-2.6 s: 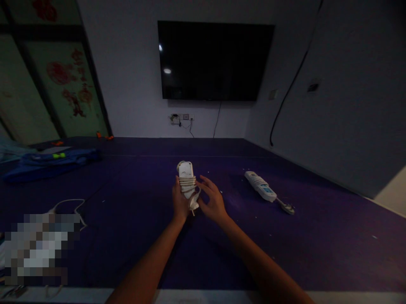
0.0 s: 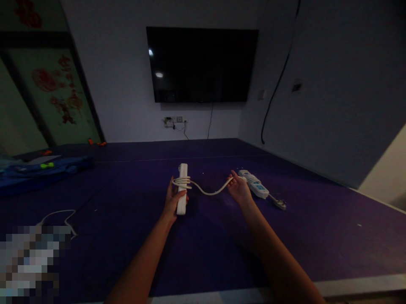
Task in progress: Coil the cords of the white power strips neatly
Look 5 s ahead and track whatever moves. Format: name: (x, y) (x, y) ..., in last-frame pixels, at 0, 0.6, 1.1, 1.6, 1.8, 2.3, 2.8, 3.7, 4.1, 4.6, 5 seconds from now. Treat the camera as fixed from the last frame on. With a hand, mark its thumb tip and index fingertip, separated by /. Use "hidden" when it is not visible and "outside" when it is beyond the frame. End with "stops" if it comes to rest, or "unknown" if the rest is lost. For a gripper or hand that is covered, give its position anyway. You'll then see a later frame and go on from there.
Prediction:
white power strip with cord: (183, 188) (178, 187) (179, 189) (178, 187) (182, 189) (193, 200) (185, 190) (159, 185) (160, 184) (169, 183) (181, 189)
left hand: (186, 191)/(174, 177) (173, 190)/(183, 178) (174, 193)/(187, 180) (174, 191)/(182, 179) (179, 193)/(186, 181) (192, 208)/(195, 184) (188, 194)/(185, 180) (155, 186)/(161, 176) (156, 185)/(163, 175) (170, 186)/(169, 178) (182, 193)/(181, 176)
right hand: (233, 174)/(233, 173) (213, 183)/(214, 185) (211, 187)/(211, 187) (214, 183)/(213, 186) (204, 186)/(201, 179) (209, 188)/(206, 192) (227, 175)/(224, 183) (214, 193)/(211, 191) (212, 189)/(209, 185) (208, 183)/(204, 176) (203, 189)/(194, 181)

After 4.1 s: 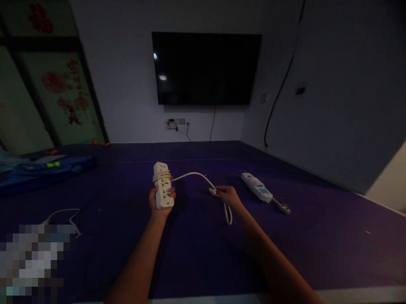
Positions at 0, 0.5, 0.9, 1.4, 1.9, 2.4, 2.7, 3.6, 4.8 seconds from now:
white power strip with cord: (163, 185) (172, 185) (184, 190) (191, 195) (201, 208) (189, 196) (172, 185) (169, 186) (187, 201)
left hand: (160, 186)/(166, 176) (174, 187)/(173, 180) (185, 195)/(185, 178) (192, 204)/(187, 178) (200, 223)/(203, 189) (192, 203)/(190, 181) (173, 188)/(173, 178) (165, 189)/(172, 179) (185, 210)/(194, 190)
right hand: (215, 192)/(212, 188) (211, 185)/(207, 178) (206, 192)/(197, 183) (209, 191)/(203, 186) (218, 191)/(213, 183) (228, 178)/(228, 181) (219, 186)/(220, 189) (209, 189)/(211, 174) (225, 181)/(221, 180)

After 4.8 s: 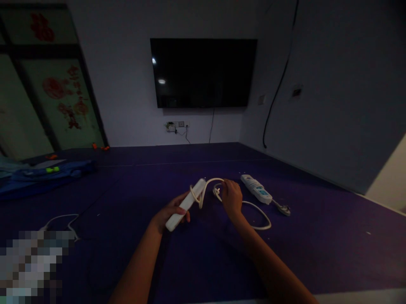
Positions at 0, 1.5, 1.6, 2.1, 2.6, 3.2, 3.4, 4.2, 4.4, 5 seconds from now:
white power strip with cord: (187, 204) (190, 214) (188, 209) (157, 186) (168, 190) (181, 204) (179, 210) (177, 211) (178, 215) (178, 217)
left hand: (185, 213)/(193, 193) (182, 229)/(200, 201) (182, 222)/(197, 196) (152, 190)/(157, 176) (170, 195)/(172, 181) (176, 215)/(187, 197) (174, 217)/(187, 205) (182, 218)/(186, 203) (188, 211)/(187, 198) (216, 199)/(224, 195)

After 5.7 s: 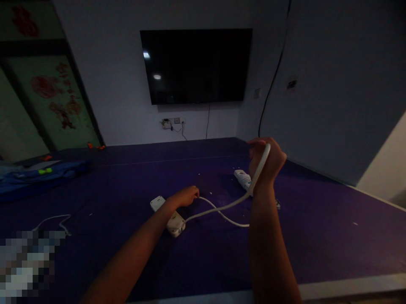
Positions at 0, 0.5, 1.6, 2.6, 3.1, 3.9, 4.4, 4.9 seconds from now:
white power strip with cord: (167, 215) (165, 214) (153, 192) (130, 182) (133, 191) (135, 194) stops
left hand: (196, 198)/(199, 200) (196, 234)/(196, 217) (175, 179)/(176, 179) (133, 172)/(135, 167) (153, 178)/(156, 178) (162, 188)/(166, 189) (163, 191)/(166, 190) (165, 196)/(169, 190)
right hand: (261, 141)/(247, 146) (262, 139)/(247, 146) (248, 150)/(246, 153) (240, 190)/(241, 192) unknown

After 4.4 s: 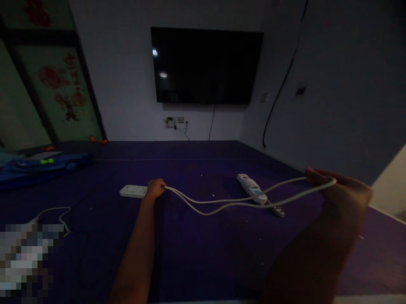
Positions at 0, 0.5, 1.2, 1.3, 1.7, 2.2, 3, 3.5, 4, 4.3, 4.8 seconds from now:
white power strip with cord: (138, 192) (138, 192) (138, 192) (138, 192) (138, 192) (139, 193) (138, 192) (137, 192) (137, 193) (140, 195) (152, 203)
left hand: (164, 190)/(167, 190) (167, 195)/(171, 190) (165, 192)/(171, 190) (165, 192)/(171, 190) (180, 196)/(178, 179) (223, 220)/(226, 201) (201, 162)/(201, 173) (203, 162)/(201, 172) (199, 175)/(192, 180) (193, 166)/(184, 175) (182, 149)/(181, 164)
right hand: (305, 171)/(313, 171) (287, 171)/(290, 164) (281, 162)/(280, 153) (275, 161)/(276, 152) (290, 149)/(281, 149) (325, 163)/(317, 159) (286, 161)/(288, 155) (223, 163)/(222, 150) (216, 160)/(216, 163) (215, 156)/(216, 159) (209, 157)/(208, 161)

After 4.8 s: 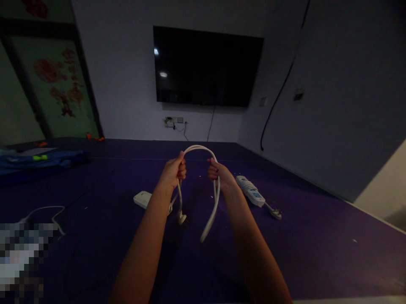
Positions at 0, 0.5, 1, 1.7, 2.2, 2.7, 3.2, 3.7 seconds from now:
white power strip with cord: (151, 203) (165, 205) (168, 205) (171, 202) (174, 204) stops
left hand: (184, 149)/(182, 164) (171, 149)/(176, 161) (187, 152)/(187, 158) (197, 172)/(196, 178) (194, 162)/(195, 167) (201, 170)/(194, 168) (200, 200)/(194, 174) (187, 185)/(188, 178)
right hand: (209, 158)/(209, 162) (201, 160)/(189, 168) (204, 161)/(193, 171) (216, 161)/(200, 168) (207, 158)/(192, 170) (203, 160)/(195, 175) (210, 157)/(195, 170) (210, 156)/(193, 167)

